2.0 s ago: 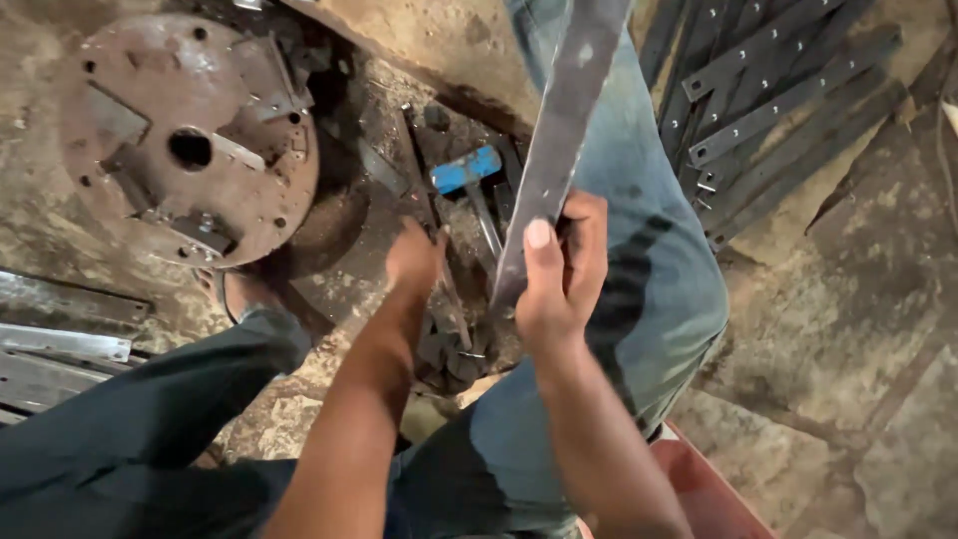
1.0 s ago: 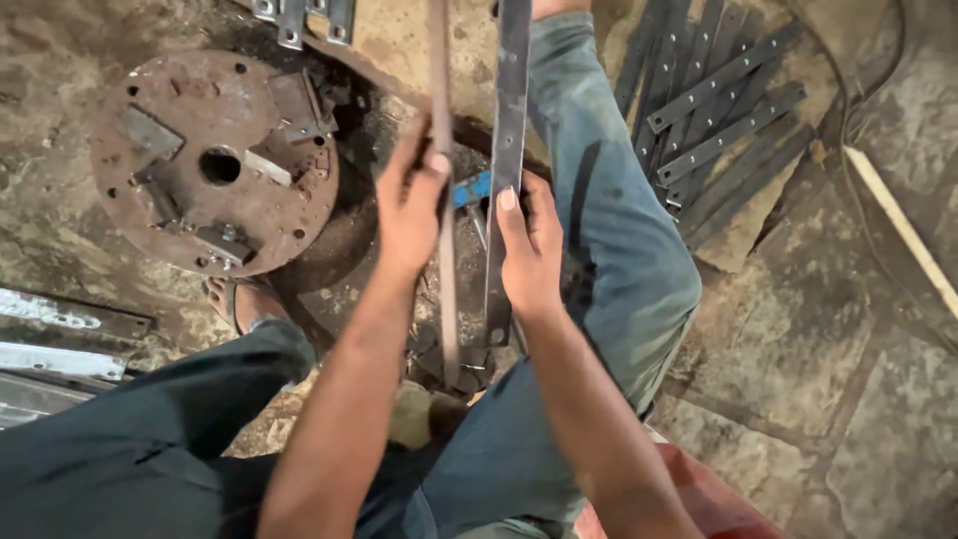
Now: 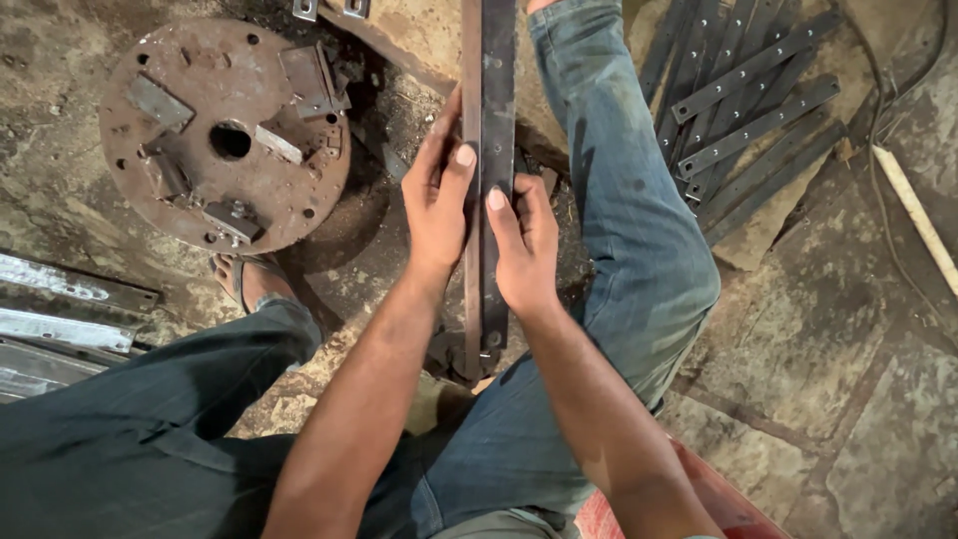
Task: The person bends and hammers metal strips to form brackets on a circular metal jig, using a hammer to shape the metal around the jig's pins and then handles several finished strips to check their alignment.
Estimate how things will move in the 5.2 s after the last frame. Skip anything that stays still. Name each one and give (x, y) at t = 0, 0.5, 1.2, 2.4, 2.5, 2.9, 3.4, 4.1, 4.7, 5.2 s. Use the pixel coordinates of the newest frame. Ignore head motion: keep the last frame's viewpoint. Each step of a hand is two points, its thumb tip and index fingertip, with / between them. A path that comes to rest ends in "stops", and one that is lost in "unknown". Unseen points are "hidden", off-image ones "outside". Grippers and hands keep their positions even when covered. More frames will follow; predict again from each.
dark flat metal strip with holes: (498, 138) (501, 143) (501, 143) (500, 140) (515, 141) (549, 142) (502, 151) (510, 149) stops
left hand: (468, 151)/(452, 96) (465, 151)/(456, 102) (468, 155)/(459, 105) (466, 156)/(458, 107) (466, 155)/(459, 107) (467, 152)/(457, 103) (467, 152)/(459, 103) (475, 158)/(470, 108) stops
right hand: (496, 197)/(494, 193) (498, 196)/(495, 189) (499, 193)/(497, 187) (504, 189)/(499, 182) (523, 189)/(508, 172) (557, 183)/(536, 161) (502, 187)/(502, 179) (509, 185)/(509, 174) (507, 181)/(507, 168) (507, 177)/(507, 165)

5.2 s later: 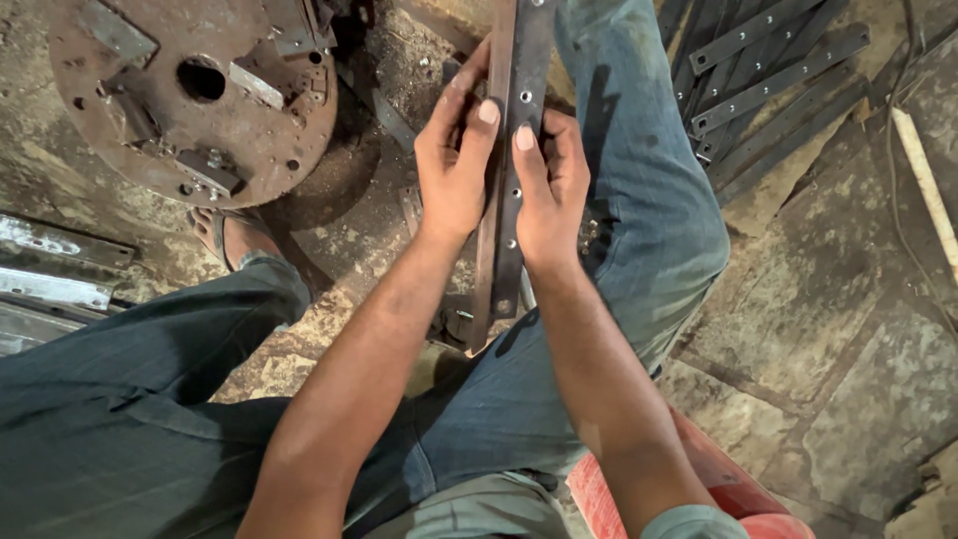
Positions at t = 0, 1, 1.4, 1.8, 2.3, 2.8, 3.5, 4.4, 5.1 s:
dark flat metal strip with holes: (527, 99) (528, 100) (515, 101) (525, 108) (521, 111) (522, 110) (517, 109) (502, 106) (517, 94)
left hand: (489, 107)/(484, 55) (488, 110)/(484, 53) (484, 116)/(483, 62) (498, 113)/(489, 56) (496, 115)/(487, 56) (496, 119)/(488, 59) (491, 119)/(480, 61) (471, 104)/(461, 48) (470, 108)/(462, 53)
right hand: (524, 138)/(524, 123) (530, 137)/(524, 123) (532, 134)/(505, 138) (537, 138)/(503, 154) (534, 137)/(501, 161) (535, 145)/(505, 167) (519, 152)/(489, 155) (501, 147)/(517, 107) (503, 149)/(503, 120)

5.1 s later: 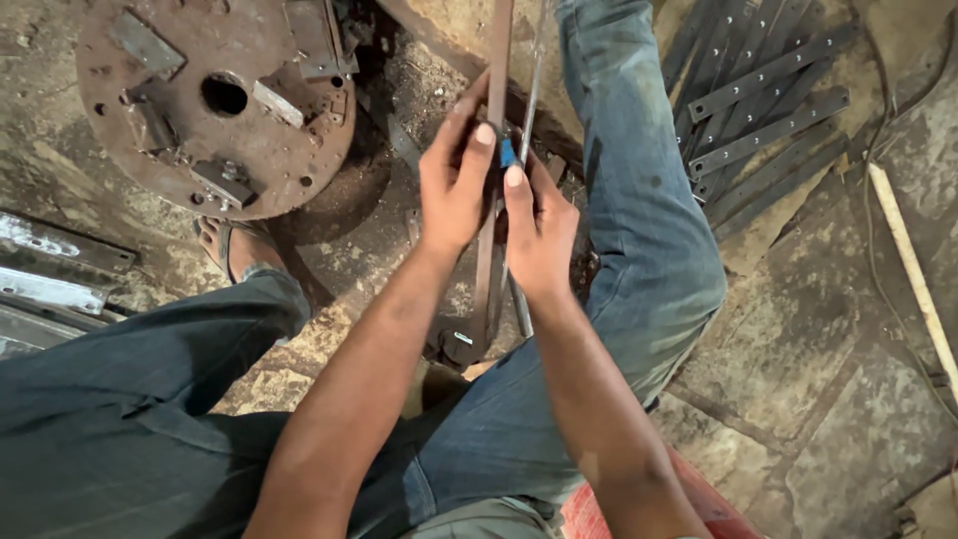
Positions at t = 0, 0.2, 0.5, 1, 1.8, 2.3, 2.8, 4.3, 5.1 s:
dark flat metal strip with holes: (530, 120) (522, 115) (527, 112) (527, 129) (503, 131) (482, 170) (481, 107) (465, 66) (465, 79)
long rusty metal bar: (493, 150) (501, 142) (506, 133) (490, 165) (442, 153) (388, 208) (349, 123) stops
blue-headed hammer: (510, 187) (510, 187) (510, 187) (510, 187) (510, 187) (510, 187) (510, 187) (477, 77) (476, 54)
left hand: (486, 130)/(481, 79) (497, 134)/(493, 79) (501, 132)/(498, 79) (492, 128)/(495, 82) (466, 134)/(443, 98) (417, 221)/(393, 193) (445, 173)/(463, 196) (447, 123)/(447, 141) (442, 159)/(446, 186)
right hand: (514, 171)/(515, 144) (511, 175)/(505, 151) (529, 172)/(512, 147) (535, 172)/(506, 183) (490, 171)/(496, 155) (474, 170)/(488, 153) (490, 146)/(505, 117) (485, 144)/(485, 168) (491, 89)/(504, 114)

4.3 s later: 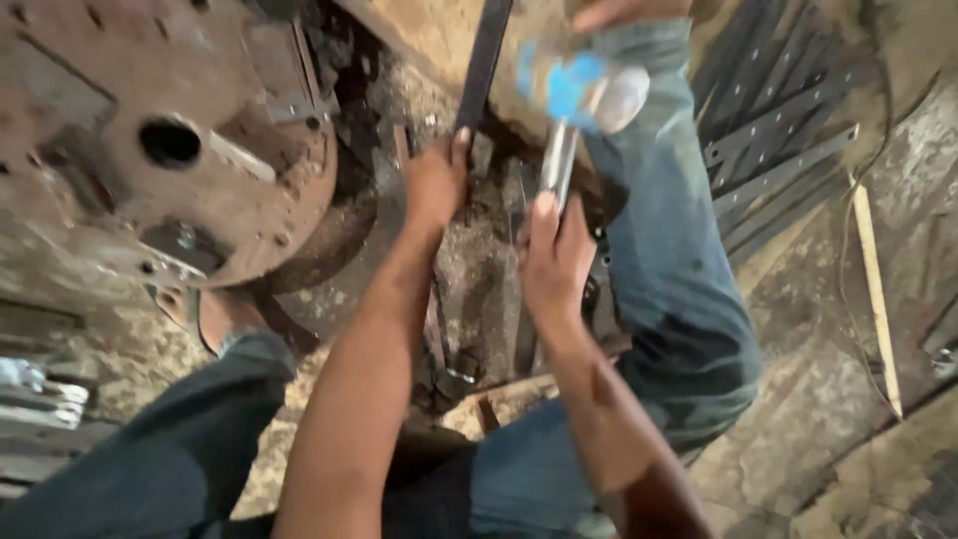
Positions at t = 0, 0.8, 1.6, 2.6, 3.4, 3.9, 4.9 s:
dark flat metal strip with holes: (485, 57) (486, 76) (510, 45) (488, 41) (488, 73) (502, 38) (529, 30)
blue-headed hammer: (563, 142) (545, 93) (559, 127) (559, 96) (528, 67) (559, 103) (563, 123)
left hand: (462, 131)/(456, 146) (458, 176)/(458, 201) (484, 117)/(511, 158) (473, 99)/(477, 130) (467, 146)/(470, 177) (467, 159)/(470, 185) (502, 89)/(523, 138)
right hand: (544, 199)/(533, 216) (538, 114)/(541, 133) (543, 139)/(534, 161) (539, 149)/(545, 163) (521, 107)/(530, 128) (545, 128)/(544, 151) (534, 144)/(523, 150)

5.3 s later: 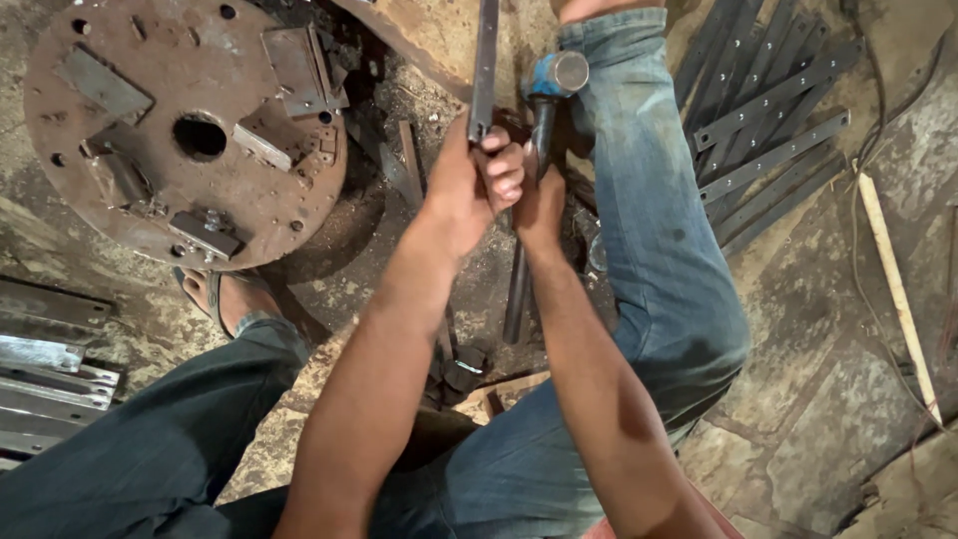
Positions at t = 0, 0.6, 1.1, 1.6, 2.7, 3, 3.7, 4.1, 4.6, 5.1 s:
dark flat metal strip with holes: (486, 52) (464, 56) (489, 53) (483, 27) (528, 14) (529, 17) (483, 63) (477, 74) (484, 67) (480, 41)
blue-headed hammer: (545, 132) (541, 134) (512, 59) (528, 71) (540, 118) (539, 119) (540, 83) (511, 9) (530, 7) (541, 137)
left hand: (464, 109)/(485, 154) (440, 135)/(456, 160) (476, 84)/(480, 118) (463, 115)/(469, 144) (527, 124)/(503, 77) (527, 132)/(503, 87) (464, 177)/(467, 196) (462, 179)/(467, 201) (460, 177)/(462, 200) (469, 131)/(485, 164)
right hand: (528, 154)/(517, 164) (524, 160)/(525, 192) (509, 79)/(521, 103) (511, 105)/(521, 126) (511, 148)/(517, 138) (508, 156)/(516, 139) (527, 119)/(528, 144) (506, 20)/(524, 51) (519, 19)/(534, 40) (531, 145)/(538, 160)

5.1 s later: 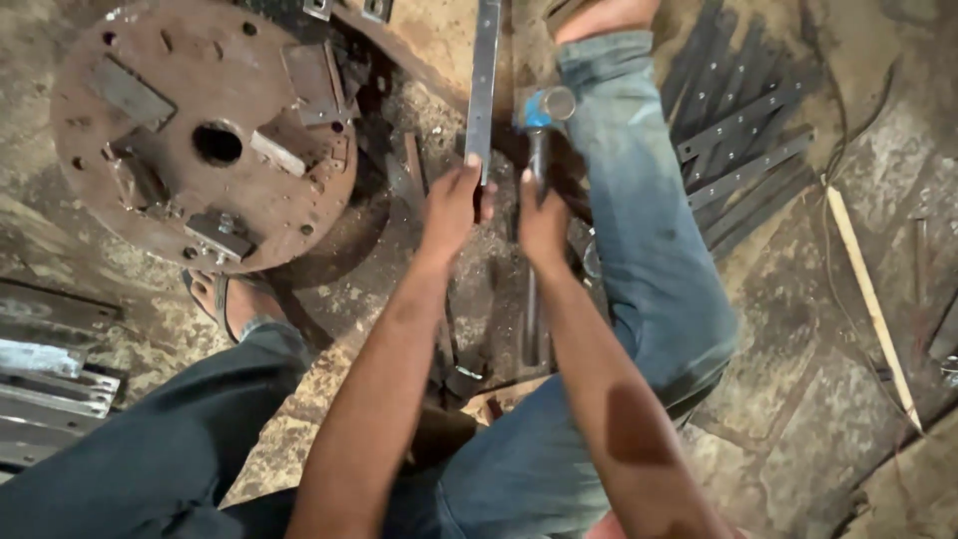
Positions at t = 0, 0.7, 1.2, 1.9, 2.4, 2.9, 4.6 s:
dark flat metal strip with holes: (484, 75) (487, 78) (482, 78) (478, 84) (490, 96) hidden hidden
blue-headed hammer: (539, 162) (539, 155) (543, 150) (502, 215) (504, 240) stops
left hand: (472, 155)/(487, 186) (471, 121)/(487, 156) (467, 137)/(482, 172) (451, 145)/(496, 162) (509, 237)/(507, 257) (432, 232)/(425, 237) (40, 183)/(14, 177)
right hand: (530, 169)/(535, 183) (527, 162)/(511, 191) (526, 163)/(523, 182) (503, 245)/(520, 249) (498, 164)/(494, 172) (716, 149)/(714, 147) outside

